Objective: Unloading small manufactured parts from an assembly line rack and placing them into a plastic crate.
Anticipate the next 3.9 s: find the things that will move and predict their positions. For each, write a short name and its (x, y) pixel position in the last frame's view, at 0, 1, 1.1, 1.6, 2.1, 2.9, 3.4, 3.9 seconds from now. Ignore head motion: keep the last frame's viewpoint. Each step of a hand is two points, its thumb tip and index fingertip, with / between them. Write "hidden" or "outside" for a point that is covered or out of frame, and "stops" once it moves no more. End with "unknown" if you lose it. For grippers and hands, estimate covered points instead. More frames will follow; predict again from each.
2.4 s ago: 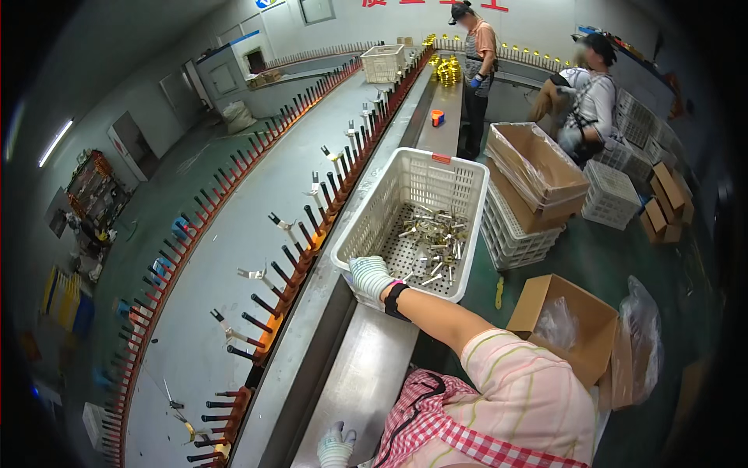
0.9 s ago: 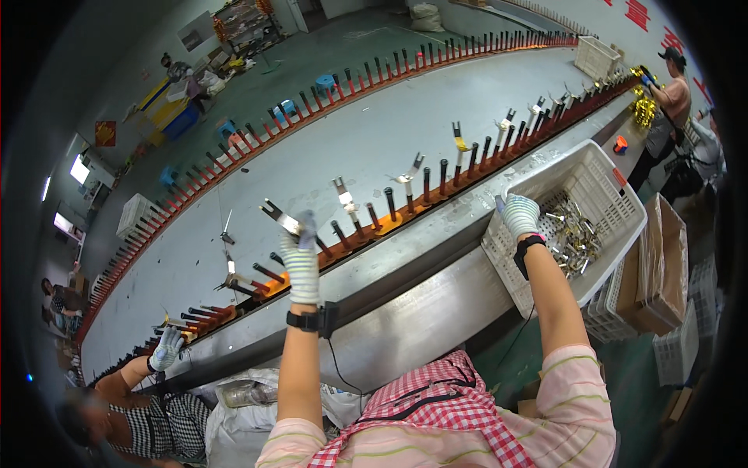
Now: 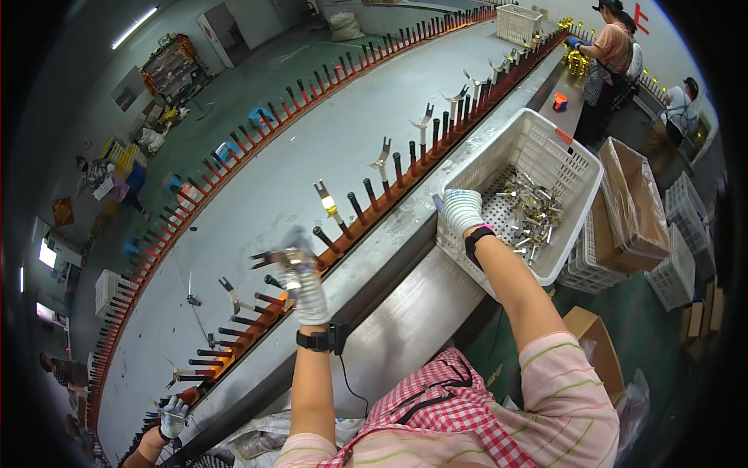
bunch of forked metal clips: (278, 260) (346, 198) (358, 178) (430, 138) (473, 139) (385, 180) (494, 100) (480, 82)
left hand: (300, 254)/(299, 245) (355, 206)/(352, 189) (363, 190)/(365, 164) (446, 147)/(432, 137) (491, 144)/(483, 143) (405, 171)/(404, 188) (490, 102)/(487, 95) (490, 88)/(480, 79)
right hand: (436, 196)/(453, 204) (493, 173)/(504, 178) (499, 170)/(511, 175) (517, 156)/(526, 163) (552, 141)/(553, 146) (535, 127)/(544, 138) (534, 107)/(542, 118) (542, 99)/(550, 110)

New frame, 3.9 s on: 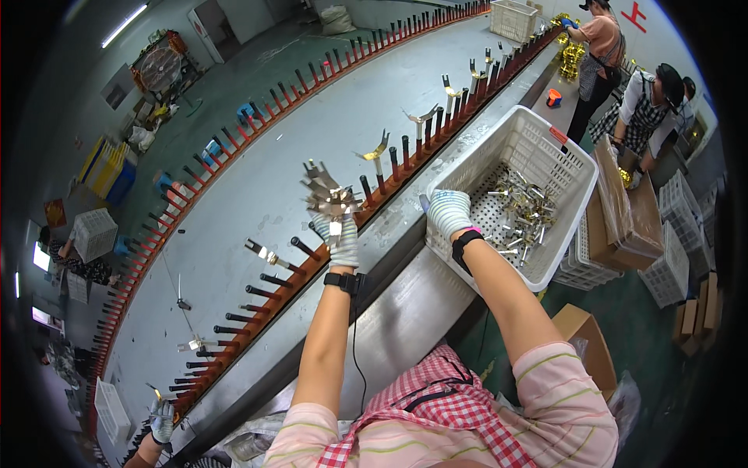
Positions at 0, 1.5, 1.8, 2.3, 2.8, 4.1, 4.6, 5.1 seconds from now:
bunch of forked metal clips: (330, 197) (389, 313) (310, 461) hidden hidden hidden hidden hidden
bunch of forked metal clips: hidden hidden hidden hidden hidden (382, 123) (369, 146) (433, 148)
left hand: (342, 201)/(331, 191) (396, 342)/(398, 332) (326, 445)/(316, 443) (366, 417)/(353, 416) (415, 213)/(392, 193) (394, 126)/(388, 127) (382, 148)/(376, 149) (437, 141)/(431, 132)
right hand: (423, 196)/(439, 204) (472, 170)/(475, 172) (466, 146)/(477, 139) (482, 127)/(492, 130) (487, 120)/(500, 126) (498, 112)/(506, 118) (510, 119)/(512, 123) (512, 112)/(522, 121)

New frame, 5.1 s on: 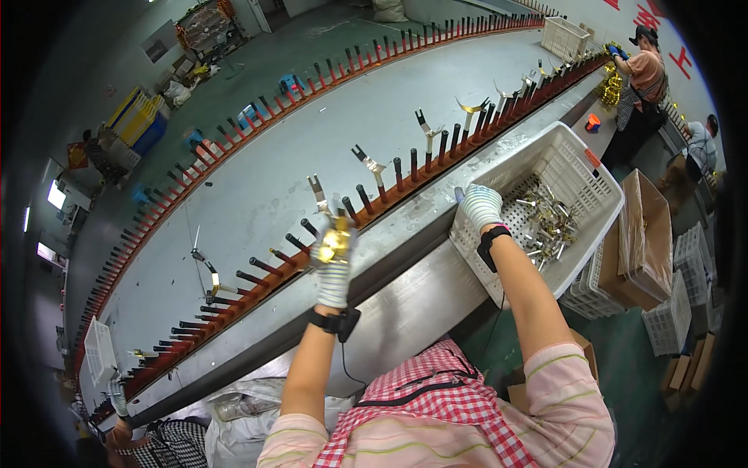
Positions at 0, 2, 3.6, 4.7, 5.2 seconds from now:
bunch of forked metal clips: (334, 240) (407, 155) (376, 337) hidden hidden
left hand: (340, 231)/(336, 220) (417, 160)/(406, 149) (384, 337)/(381, 330) (454, 294)/(436, 279) (451, 230)/(430, 208)
right hand: (459, 188)/(472, 197) (498, 169)/(504, 179) (505, 159)/(515, 160) (529, 131)/(537, 137) (544, 120)/(550, 129)

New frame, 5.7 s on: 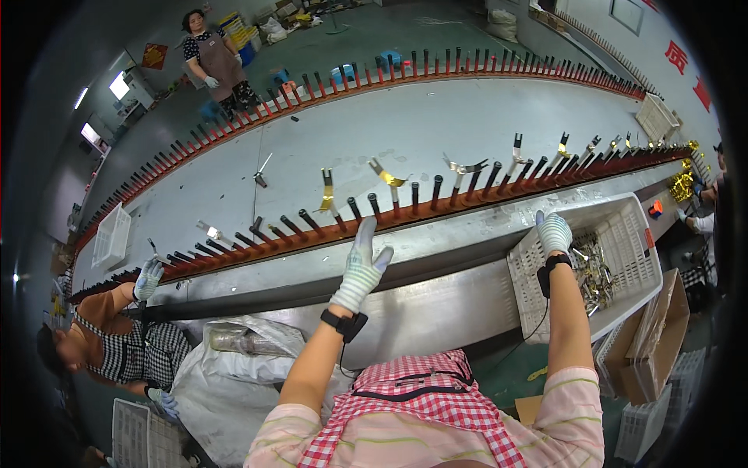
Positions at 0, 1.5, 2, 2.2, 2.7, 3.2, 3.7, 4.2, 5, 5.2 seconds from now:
bunch of forked metal clips: hidden (488, 162) (534, 169) (580, 171) (567, 148) (585, 139) (619, 163) (616, 154) (636, 149) (632, 143)
left hand: (389, 251)/(371, 221) (494, 170)/(489, 162) (537, 173)/(531, 162) (587, 174)/(581, 161) (576, 153)/(570, 149) (594, 144)/(586, 135) (611, 151)/(615, 155) (609, 140)/(609, 142) (638, 153)/(636, 149) (639, 145)/(632, 143)
right hand: (542, 212)/(552, 225) (603, 192)/(607, 204) (616, 188)/(619, 200) (621, 187)/(624, 199) (632, 182)/(634, 194) (642, 179)/(644, 190) (650, 176)/(652, 186) (657, 172)/(658, 182) (659, 175)/(659, 180) (661, 177)/(661, 185)

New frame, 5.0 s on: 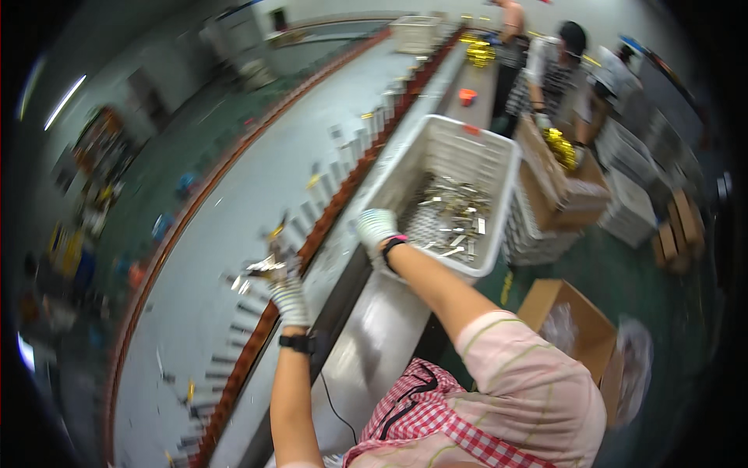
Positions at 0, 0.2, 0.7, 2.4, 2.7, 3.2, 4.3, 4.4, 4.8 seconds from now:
bunch of forked metal clips: (269, 264) (265, 253) (249, 280) hidden hidden hidden hidden hidden hidden
bunch of forked metal clips: hidden hidden hidden hidden hidden (255, 221) (336, 131) (337, 128) (412, 102)
left hand: (274, 270)/(271, 261) (277, 245)/(272, 243) (273, 279)/(258, 262) (327, 339)/(301, 331) (325, 256)/(294, 244) (273, 215)/(264, 219) (348, 126)/(340, 124) (347, 125)/(340, 122) (417, 97)/(409, 95)
right hand: (356, 224)/(364, 226) (363, 221)/(375, 224) (387, 203)/(388, 205) (401, 151)/(415, 153) (406, 143)/(419, 145) (416, 130)/(427, 135) (441, 98)/(450, 104) (442, 98)/(451, 103) (451, 88)/(459, 93)

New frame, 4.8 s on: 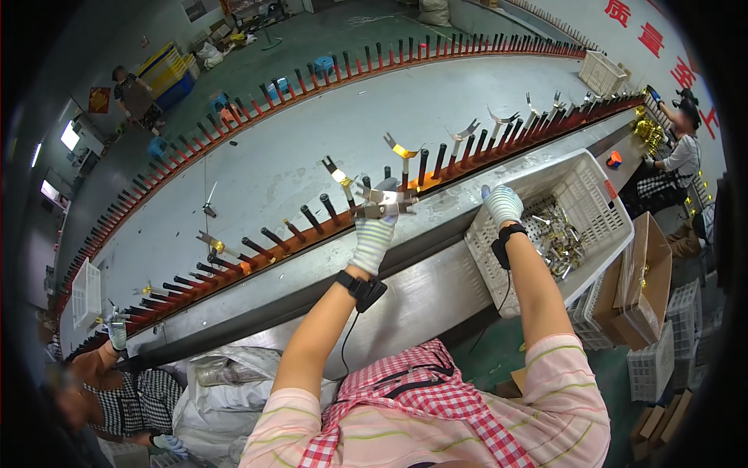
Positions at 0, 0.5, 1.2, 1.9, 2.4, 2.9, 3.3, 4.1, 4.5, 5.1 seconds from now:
bunch of forked metal clips: (383, 202) (388, 165) (437, 162) (473, 137) (471, 134) (540, 146) (535, 121) (565, 96) (471, 287) hidden
left hand: (393, 200)/(390, 189) (399, 161)/(391, 162) (455, 163)/(443, 158) (487, 138)/(476, 135) (482, 130)/(471, 132) (541, 140)/(535, 138) (537, 119)/(535, 115) (568, 108)/(565, 102) (475, 283)/(467, 284) (556, 324)/(540, 344)
right hand: (485, 187)/(499, 196) (508, 173)/(517, 184) (533, 161)/(541, 172) (552, 148)/(558, 160) (569, 144)/(573, 155) (574, 136)/(579, 145) (584, 133)/(588, 142) (584, 135)/(587, 142) (572, 141)/(573, 145) (588, 135)/(591, 142)

